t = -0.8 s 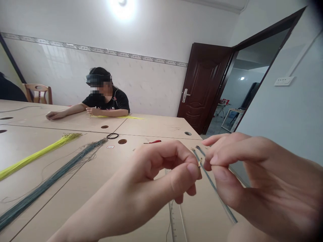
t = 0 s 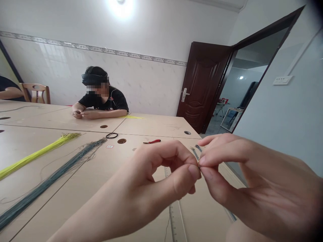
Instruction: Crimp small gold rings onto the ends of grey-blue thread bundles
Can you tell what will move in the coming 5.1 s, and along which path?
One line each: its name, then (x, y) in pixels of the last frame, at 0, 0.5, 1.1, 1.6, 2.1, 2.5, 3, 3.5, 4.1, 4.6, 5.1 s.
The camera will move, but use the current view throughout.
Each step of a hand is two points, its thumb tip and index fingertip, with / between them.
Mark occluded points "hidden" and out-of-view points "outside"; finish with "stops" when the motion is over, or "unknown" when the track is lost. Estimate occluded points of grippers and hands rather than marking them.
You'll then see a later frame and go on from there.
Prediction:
small gold ring: (199, 165) (202, 163) (201, 164) (200, 161) (199, 160) (196, 160) (196, 156) (199, 159) (200, 160) (201, 169) (206, 174)
left hand: (199, 166)/(198, 181) (199, 169)/(200, 186) (196, 168)/(202, 183) (195, 164)/(204, 179) (193, 163)/(197, 180) (190, 161)/(195, 173) (184, 160)/(191, 168) (189, 166)/(196, 173) (187, 166)/(192, 175) (193, 174)/(193, 189) (196, 173)/(193, 188)
right hand: (203, 162)/(203, 170) (208, 165)/(212, 177) (207, 167)/(208, 177) (204, 164)/(208, 175) (205, 165)/(211, 177) (201, 161)/(197, 164) (201, 162)/(202, 168) (204, 163)/(210, 172) (205, 156)/(197, 154) (206, 164)/(202, 172) (205, 162)/(205, 175)

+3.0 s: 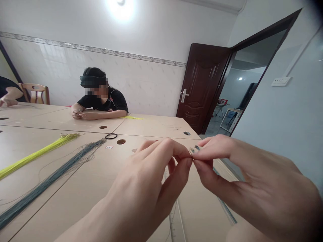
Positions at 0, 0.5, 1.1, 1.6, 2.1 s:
small gold ring: (192, 155) (194, 157) (195, 159) (196, 167) (201, 172)
left hand: (181, 159)/(186, 166) (184, 164)/(191, 171) (183, 165)/(188, 173) (189, 173)/(188, 186) (191, 171)/(188, 186)
right hand: (197, 161)/(197, 167) (200, 161)/(205, 171) (200, 154)/(192, 153) (200, 163)/(197, 170) (199, 160)/(199, 173)

